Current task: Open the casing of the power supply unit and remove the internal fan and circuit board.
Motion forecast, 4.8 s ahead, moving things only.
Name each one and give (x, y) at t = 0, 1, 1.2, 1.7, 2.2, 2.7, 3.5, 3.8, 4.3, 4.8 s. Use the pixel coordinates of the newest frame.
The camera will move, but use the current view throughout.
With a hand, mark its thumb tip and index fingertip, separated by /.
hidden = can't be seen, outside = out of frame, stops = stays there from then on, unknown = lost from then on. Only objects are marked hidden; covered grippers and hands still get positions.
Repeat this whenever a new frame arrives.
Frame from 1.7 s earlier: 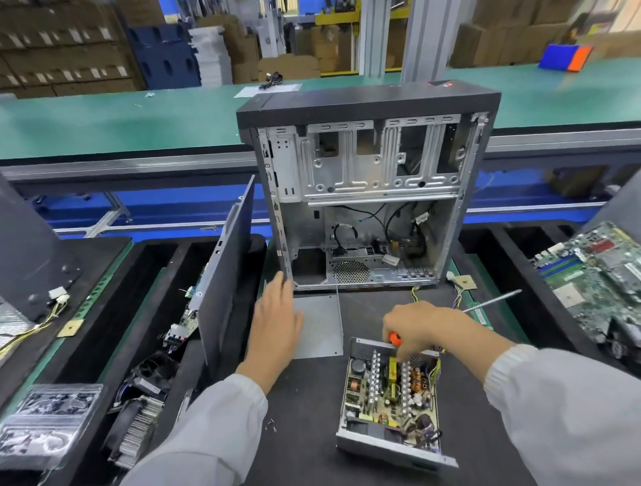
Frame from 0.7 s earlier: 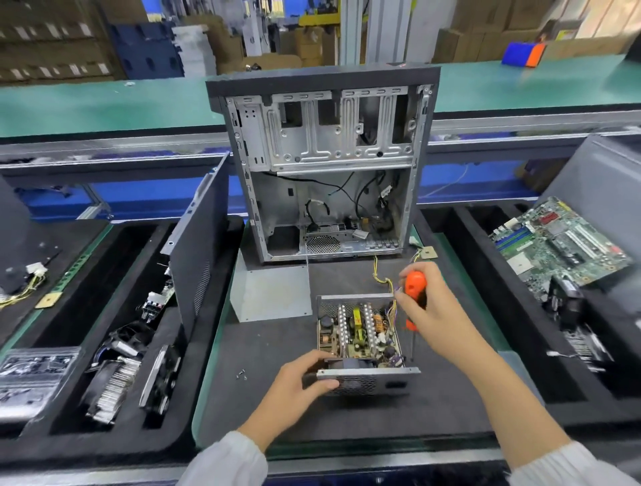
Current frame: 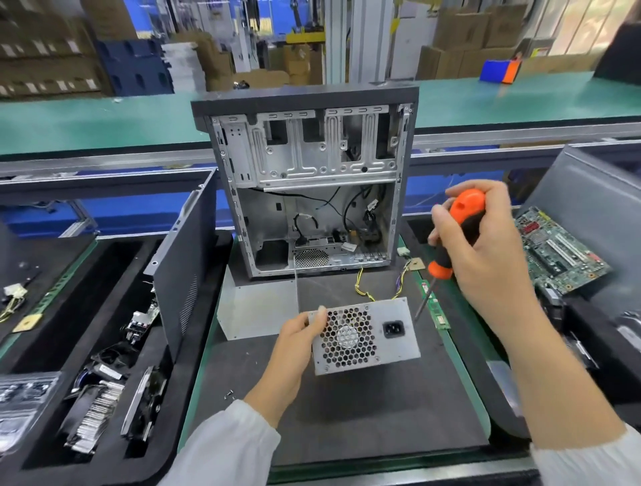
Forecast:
orange and black screwdriver: (448, 253) (332, 249) (332, 251) (322, 245) (320, 239) (310, 233) (308, 237) (311, 234) (312, 235) (306, 229)
metal power supply unit: (365, 337) (356, 332) (355, 332) (353, 330) (346, 327) (347, 327) (348, 329) (357, 326) stops
left hand: (325, 310)/(340, 321) (311, 307)/(333, 308) (310, 306)/(333, 307) (310, 304)/(333, 306) (299, 293)/(320, 296) (307, 298)/(327, 301) (306, 299)/(327, 303) (307, 298)/(326, 302) (306, 299)/(325, 306) (309, 306)/(325, 310)
right hand: (436, 206)/(452, 195) (323, 218)/(336, 203) (321, 222)/(334, 205) (307, 216)/(322, 199) (309, 206)/(320, 193) (298, 202)/(308, 189) (289, 206)/(299, 196) (292, 191)/(321, 201) (294, 208)/(308, 204) (253, 191)/(312, 194)

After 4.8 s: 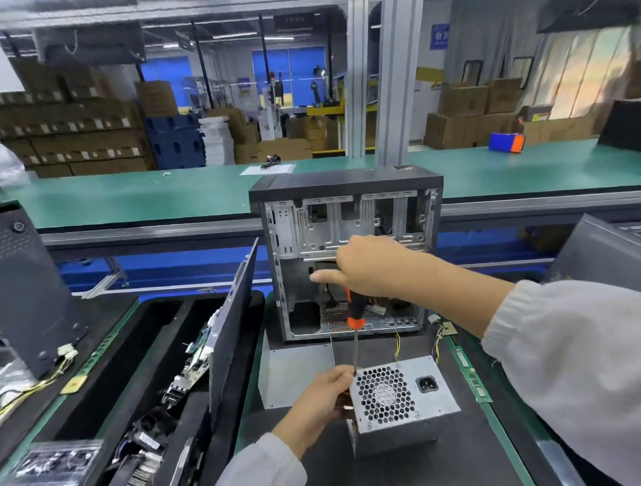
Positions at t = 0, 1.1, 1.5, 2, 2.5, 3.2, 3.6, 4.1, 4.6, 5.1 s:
orange and black screwdriver: (357, 309) (354, 318) (355, 318) (366, 321) (348, 328) (340, 331) (363, 313) (343, 307) (362, 313) (361, 307)
left hand: (350, 377)/(365, 381) (351, 373)/(368, 382) (349, 372)/(366, 380) (350, 370)/(358, 380) (349, 368)/(361, 365) (362, 374)/(365, 366) (356, 365)/(366, 367) (353, 356)/(366, 357) (359, 360)/(369, 361) (357, 372)/(359, 369)
right hand: (310, 275)/(360, 277) (326, 286)/(351, 285) (348, 319)/(338, 306) (377, 323)/(390, 313) (351, 309)/(341, 306) (335, 307)/(337, 316) (332, 293)/(382, 281) (312, 289)/(366, 275) (319, 303)/(365, 285) (358, 302)/(353, 294)

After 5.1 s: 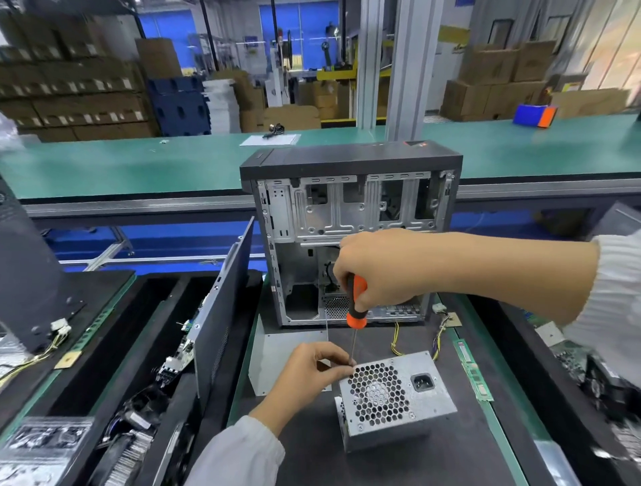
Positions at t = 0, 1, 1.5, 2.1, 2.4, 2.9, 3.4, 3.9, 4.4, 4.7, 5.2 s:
orange and black screwdriver: (358, 308) (415, 306) (411, 308) (405, 309) (409, 309) (407, 311) (394, 332) (416, 313) (421, 314) (406, 302) (413, 308)
left hand: (351, 370)/(354, 367) (401, 350)/(386, 374) (403, 349)/(386, 377) (399, 348)/(368, 363) (399, 353)/(365, 361) (401, 354)/(367, 364) (400, 352)/(366, 365) (397, 351)/(368, 369) (400, 350)/(381, 376) (388, 360)/(400, 356) (400, 361)/(395, 358)
right hand: (354, 303)/(349, 292) (406, 294)/(417, 285) (400, 294)/(424, 282) (410, 297)/(406, 281) (402, 302)/(427, 297) (415, 323)/(416, 304) (405, 303)/(403, 309) (419, 307)/(435, 298) (391, 304)/(441, 284) (416, 294)/(396, 278) (389, 278)/(435, 278)

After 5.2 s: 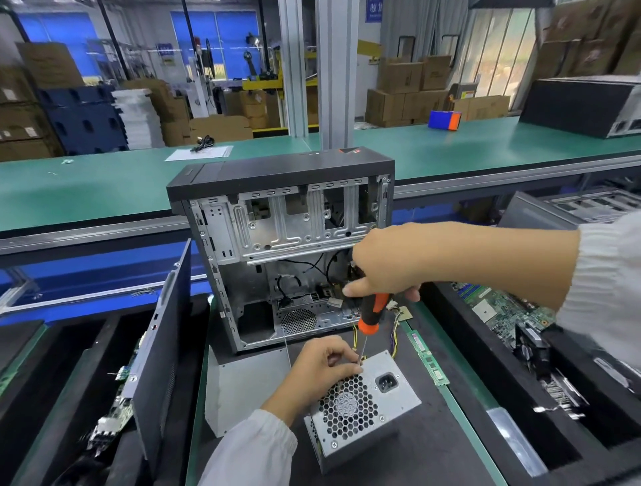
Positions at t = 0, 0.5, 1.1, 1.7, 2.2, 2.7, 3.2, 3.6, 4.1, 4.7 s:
orange and black screwdriver: (371, 315) (374, 315) (368, 296) (348, 382) (355, 388) (355, 392) (349, 398) (340, 415) (349, 400) (341, 396)
metal power supply unit: (361, 408) (362, 408) (363, 414) stops
left hand: (364, 367)/(358, 365) (365, 370)/(358, 365) (346, 347)/(344, 353) (296, 429)/(304, 444) (317, 414)/(296, 453) (322, 417)/(291, 462) (322, 417)/(291, 461) (323, 417)/(295, 462) (322, 416)/(299, 462) (323, 416)/(293, 462)
right hand: (344, 288)/(387, 281) (338, 282)/(378, 271) (358, 287)/(351, 280) (338, 370)/(331, 358) (344, 375)/(339, 363) (342, 383)/(336, 371) (318, 388)/(338, 367) (311, 396)/(316, 374) (288, 344)/(353, 347) (278, 370)/(349, 344)

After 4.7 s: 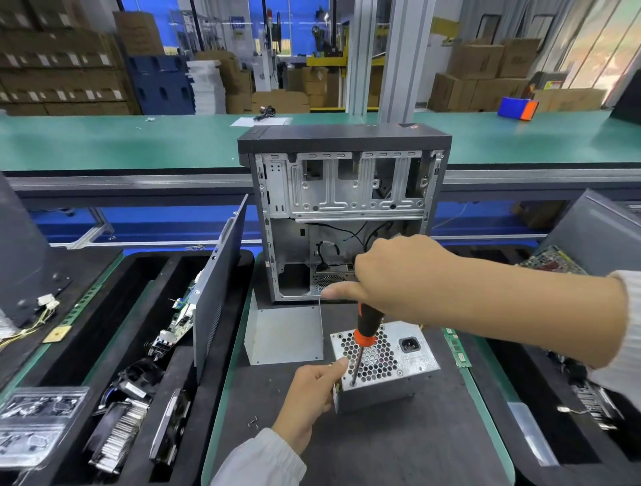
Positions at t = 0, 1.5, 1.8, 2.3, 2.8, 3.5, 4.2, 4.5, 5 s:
orange and black screwdriver: (369, 325) (383, 317) (414, 307) (433, 315) (431, 318) (426, 320) (431, 337) stops
left hand: (346, 358)/(315, 387) (358, 383)/(355, 385) (342, 354)/(334, 367) (332, 341)/(333, 374) (361, 357)/(367, 371) stops
right hand: (318, 293)/(382, 285) (389, 310)/(380, 300) (421, 298)/(417, 290) (438, 310)/(434, 299) (433, 311)/(438, 304) (430, 310)/(420, 304) (430, 332)/(431, 303) (445, 316)/(443, 313) (448, 314)/(440, 314)

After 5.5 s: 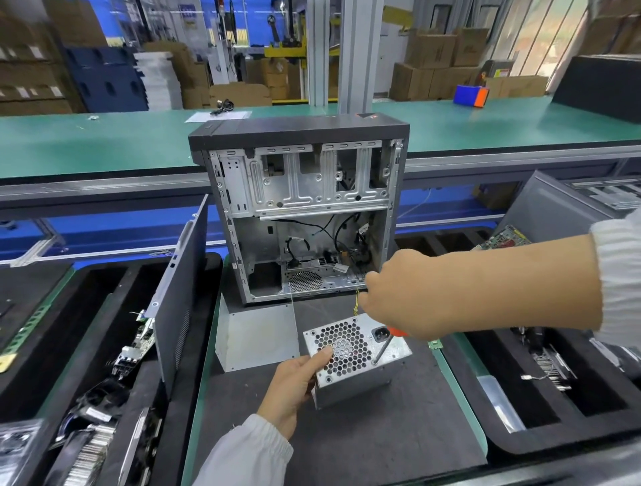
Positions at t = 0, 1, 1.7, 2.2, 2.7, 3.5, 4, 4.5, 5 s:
orange and black screwdriver: (395, 333) (460, 306) (422, 296) (411, 264) (367, 284) (423, 281) (445, 308) hidden hidden
small black cooling fan: hidden hidden hidden hidden hidden hidden (321, 317) (305, 308) (324, 287)
left hand: (334, 348)/(340, 368) (333, 344)/(331, 369) (332, 344)/(330, 370) (332, 344)/(328, 371) (289, 333)/(308, 360) (312, 333)/(303, 357) (311, 324)/(309, 336) (292, 304)/(294, 314) (312, 282)/(319, 292)
right hand: (400, 304)/(386, 303) (380, 345)/(376, 348) (368, 335)/(365, 338) (374, 331)/(378, 327) (297, 355)/(312, 356) (316, 313)/(331, 320) (332, 311)/(352, 319) (332, 306)/(343, 304) (344, 310)/(376, 300)

